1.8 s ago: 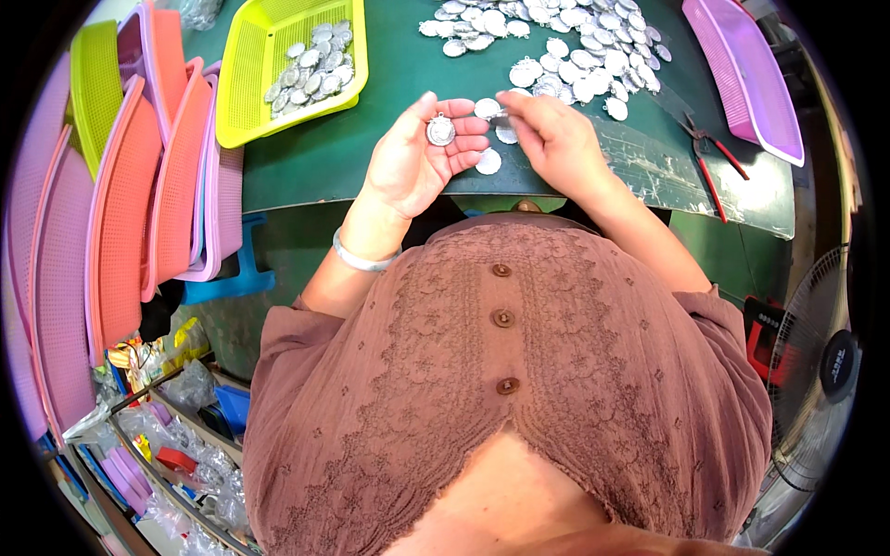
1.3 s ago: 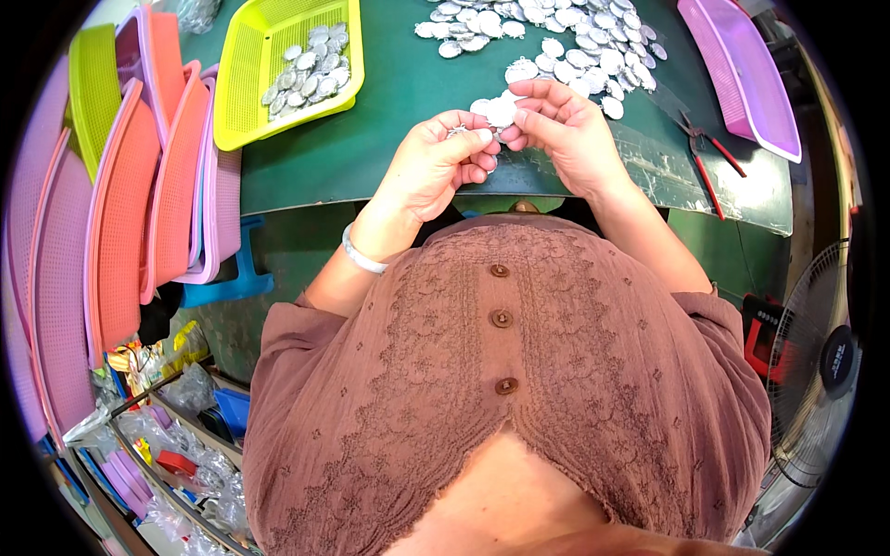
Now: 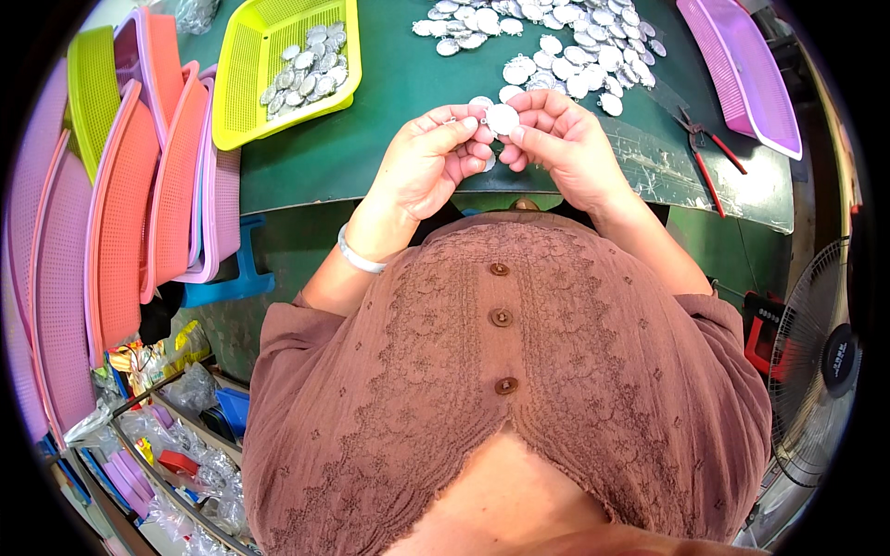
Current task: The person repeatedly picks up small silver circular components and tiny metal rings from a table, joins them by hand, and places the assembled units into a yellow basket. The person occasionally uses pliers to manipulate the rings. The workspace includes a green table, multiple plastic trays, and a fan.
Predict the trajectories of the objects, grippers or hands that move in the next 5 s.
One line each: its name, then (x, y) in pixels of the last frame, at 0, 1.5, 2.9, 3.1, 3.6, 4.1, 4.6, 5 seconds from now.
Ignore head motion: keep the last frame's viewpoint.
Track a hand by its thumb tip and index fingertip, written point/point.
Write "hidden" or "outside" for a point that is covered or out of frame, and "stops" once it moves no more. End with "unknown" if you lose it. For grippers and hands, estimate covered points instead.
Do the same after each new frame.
round silver pendant: hidden (447, 141) (456, 137) (454, 135) (434, 155) (429, 162) (466, 174) (461, 176)
round silver pendant: (502, 120) (468, 131) hidden hidden hidden hidden hidden hidden
round silver pendant: hidden (506, 130) (496, 137) (497, 136) (448, 133) hidden hidden hidden
round silver pendant: (488, 161) (488, 161) (488, 161) (488, 161) (488, 161) (485, 149) (477, 139) (476, 148)
left hand: (469, 117)/(483, 113) (436, 107)/(482, 112) (489, 131)/(494, 128) (486, 127)/(491, 126) (443, 131)/(454, 116) (441, 130)/(446, 127) (471, 134)/(489, 145) (480, 145)/(493, 138)
right hand: (516, 127)/(508, 109) (517, 141)/(506, 107) (519, 143)/(517, 84) (516, 141)/(514, 82) (501, 168)/(486, 118) (490, 163)/(485, 108) (491, 150)/(491, 96) (505, 133)/(494, 88)

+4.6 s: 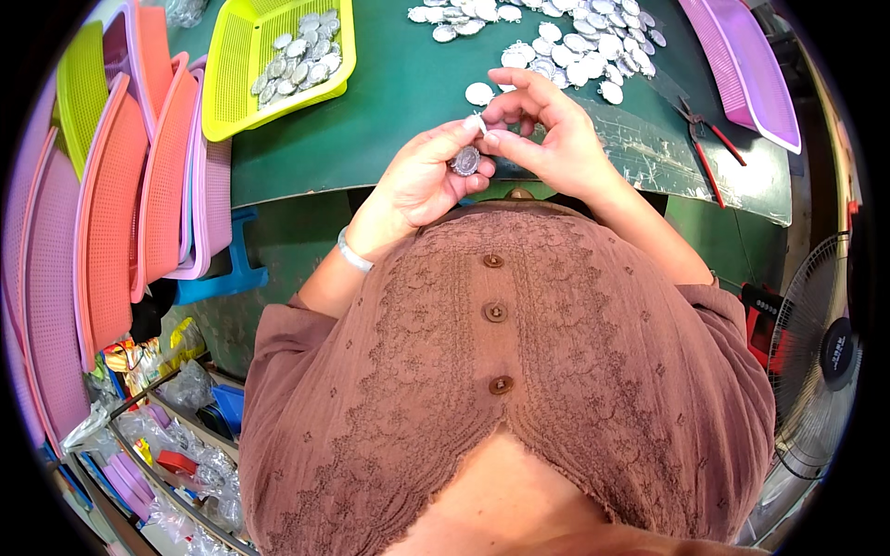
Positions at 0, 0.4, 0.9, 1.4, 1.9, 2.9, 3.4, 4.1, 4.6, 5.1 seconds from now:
round silver pendant: (464, 161) (459, 164) (447, 163) (447, 162) (444, 157) (462, 158) (462, 158) (458, 157) hidden hidden
round silver pendant: (478, 93) (478, 93) (490, 117) (491, 120) (492, 117) (489, 123) (495, 122) (481, 126) (298, 26) hidden
round silver pendant: (512, 82) (512, 82) (512, 82) (512, 82) (512, 82) (512, 82) (512, 82) (512, 82) (511, 83) (501, 121)
left hand: (470, 120)/(489, 132) (479, 132)/(492, 125) (463, 131)/(478, 122) (459, 130)/(477, 122) (444, 121)/(455, 128) (476, 124)/(481, 130) (478, 123)/(482, 126) (470, 124)/(482, 114) (310, 24)/(304, 13) (490, 131)/(484, 94)
right hand: (491, 137)/(490, 82) (505, 120)/(494, 74) (502, 131)/(485, 89) (504, 133)/(486, 94) (508, 128)/(492, 81) (517, 113)/(502, 78) (517, 118)/(504, 75) (541, 107)/(530, 71) (523, 100)/(513, 59) (524, 126)/(494, 87)

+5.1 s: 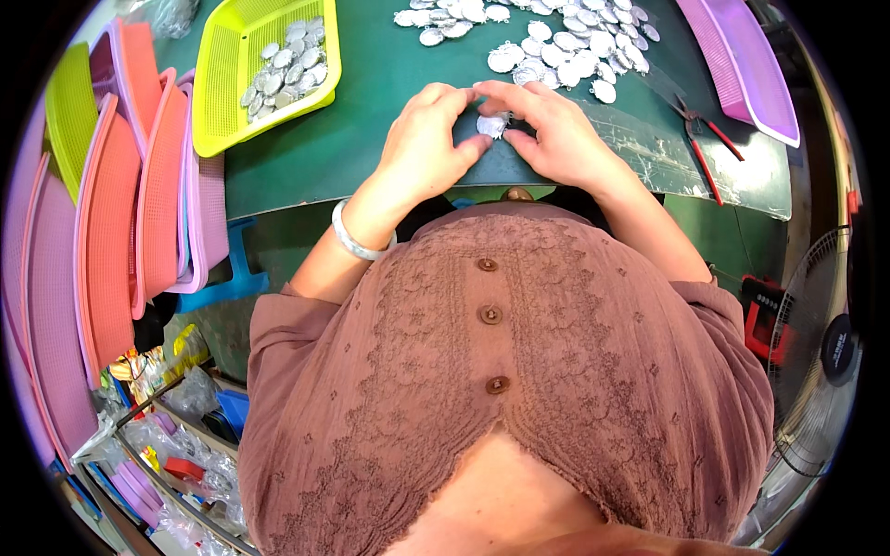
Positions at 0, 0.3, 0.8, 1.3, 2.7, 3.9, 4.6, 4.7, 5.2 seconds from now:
round silver pendant: (491, 125) (492, 129) (476, 120) (472, 122) (460, 123) (469, 147) (464, 137) (462, 137) (467, 151)
round silver pendant: hidden (501, 118) (498, 123) (504, 126) (500, 125) (491, 123) (501, 138) (498, 138) (483, 131)
left hand: (481, 136)/(473, 98) (487, 146)/(475, 120) (478, 124)/(470, 122) (467, 120)/(468, 115) (476, 129)/(471, 108) (472, 112)/(479, 119) (497, 140)/(496, 119) (493, 138)/(498, 120) (474, 132)/(481, 123)
right hand: (515, 129)/(483, 90) (519, 133)/(492, 88) (516, 135)/(493, 95) (516, 138)/(498, 102) (508, 137)/(499, 89) (511, 133)/(507, 75) (513, 133)/(506, 76) (517, 128)/(511, 75) (524, 88)/(511, 45)

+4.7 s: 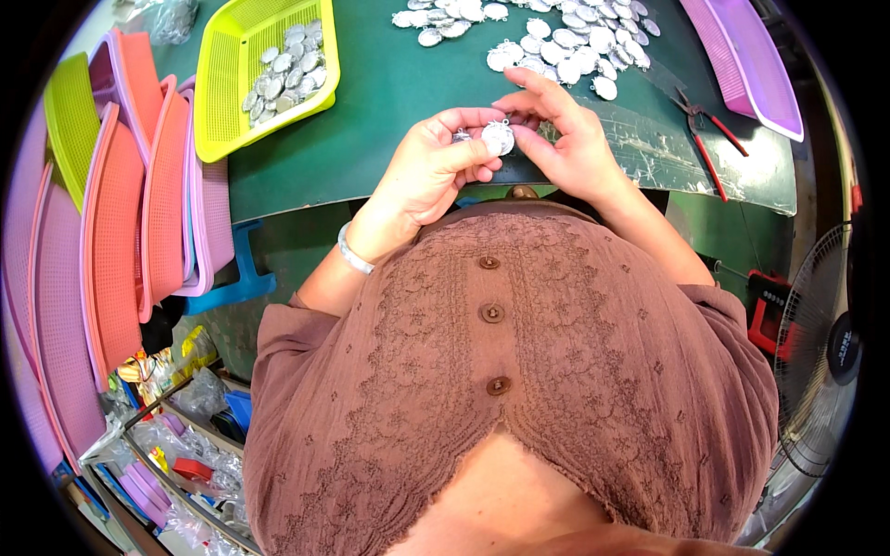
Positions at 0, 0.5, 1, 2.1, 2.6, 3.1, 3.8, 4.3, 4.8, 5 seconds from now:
round silver pendant: (498, 138) (483, 131) (449, 139) hidden hidden hidden hidden hidden hidden hidden
round silver pendant: (499, 60) (499, 60) (493, 103) (488, 133) (484, 133) (476, 131) (467, 156) hidden hidden hidden
round silver pendant: hidden hidden hidden (523, 75) (523, 75) (507, 108) (504, 110) (478, 115) (472, 116) (459, 134)
left hand: (493, 138)/(498, 120) (474, 132)/(481, 123) (456, 130)/(468, 114) (469, 123)/(476, 123) (482, 128)/(482, 132) (475, 131)/(475, 123) (483, 124)/(490, 117) (476, 126)/(492, 116) (467, 126)/(487, 114) (457, 112)/(474, 112)
right hand: (518, 127)/(510, 74) (524, 87)/(509, 44) (508, 112)/(500, 58) (502, 142)/(476, 87) (538, 102)/(519, 58) (524, 124)/(507, 71) (513, 120)/(504, 61) (518, 113)/(515, 55) (524, 110)/(512, 62) (528, 100)/(524, 58)

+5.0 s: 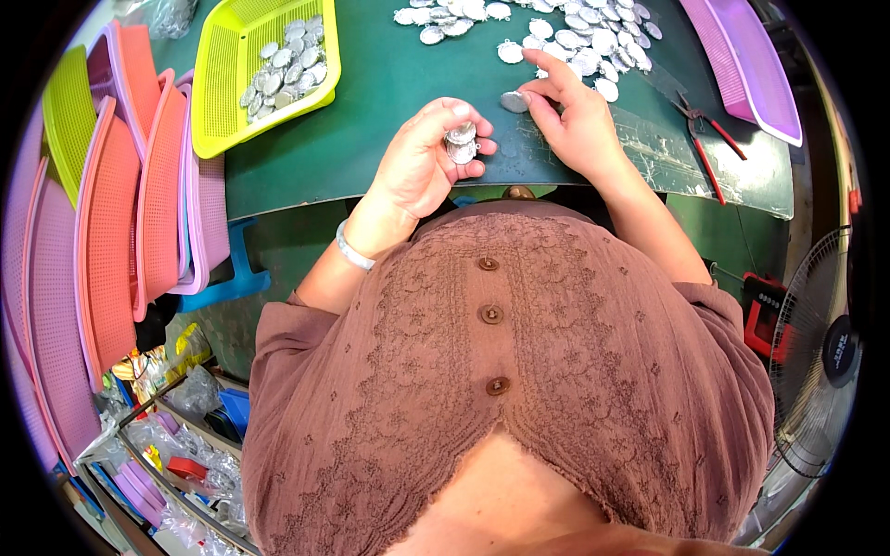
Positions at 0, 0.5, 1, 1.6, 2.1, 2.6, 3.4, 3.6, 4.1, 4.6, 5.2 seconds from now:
round silver pendant: (513, 101) (501, 121) (485, 128) (460, 139) (460, 144) (468, 145) hidden hidden hidden hidden hidden
round silver pendant: (510, 51) (510, 51) (510, 51) (502, 100) (507, 98) (489, 115) (461, 138) (465, 139) hidden hidden hidden
round silver pendant: hidden hidden hidden hidden hidden hidden (543, 104) (540, 103) (524, 106) (509, 121) (288, 28)
left hand: (460, 111)/(476, 111) (491, 121)/(490, 124) (472, 122)/(473, 121) (453, 122)/(457, 117) (458, 124)/(467, 110) (473, 110)/(481, 109) (465, 117)/(474, 114) (470, 119)/(476, 115) (488, 122)/(492, 114) (495, 116)/(499, 120) (273, 35)/(282, 28)
right hand: (530, 100)/(527, 59) (521, 104)/(507, 70) (542, 90)/(521, 53) (509, 113)/(495, 65) (511, 100)/(512, 57) (518, 100)/(508, 74) (558, 118)/(542, 74) (554, 116)/(539, 73) (537, 98)/(529, 67) (526, 110)/(513, 86) (584, 88)/(577, 56)

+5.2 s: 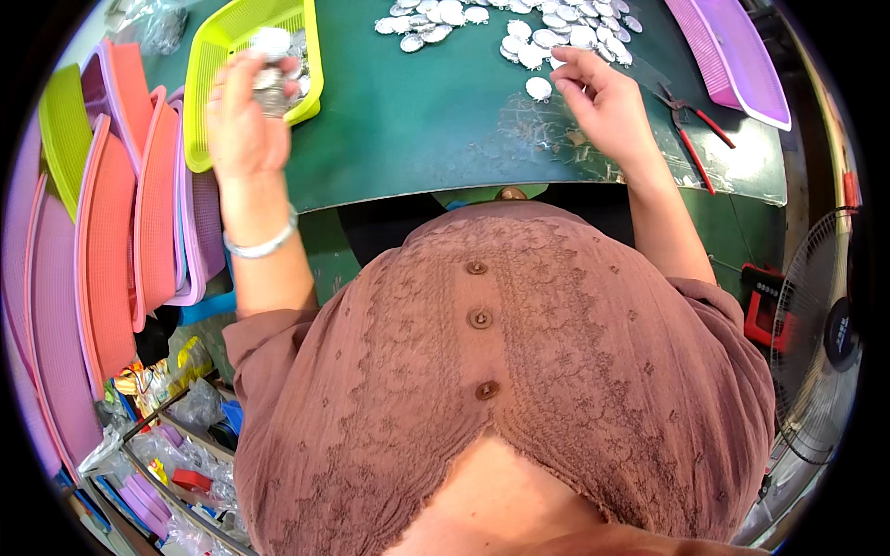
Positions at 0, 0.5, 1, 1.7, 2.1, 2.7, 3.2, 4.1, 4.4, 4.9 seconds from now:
round silver pendant: (538, 88) (527, 105) (506, 108) (483, 124) (455, 130) (448, 139) (441, 147) (425, 151) (427, 151) (450, 153)
round silver pendant: hidden hidden hidden (509, 52) (492, 87) (492, 87) (466, 108) (433, 128) (434, 145) hidden
left hand: (256, 52)/(264, 44) (398, 86)/(394, 78) (475, 125)/(482, 120) (463, 115)/(487, 118) (445, 115)/(468, 120) (456, 115)/(462, 105) (457, 108)/(460, 112) (434, 131)/(436, 117) (430, 118)/(440, 119) (461, 117)/(464, 117)
right hand: (564, 85)/(555, 54) (540, 113)/(523, 76) (510, 121)/(501, 71) (530, 86)/(511, 46) (515, 98)/(497, 54) (512, 82)/(494, 44) (502, 99)/(480, 60) (499, 118)/(477, 75) (498, 112)/(477, 70) (495, 101)/(478, 66)

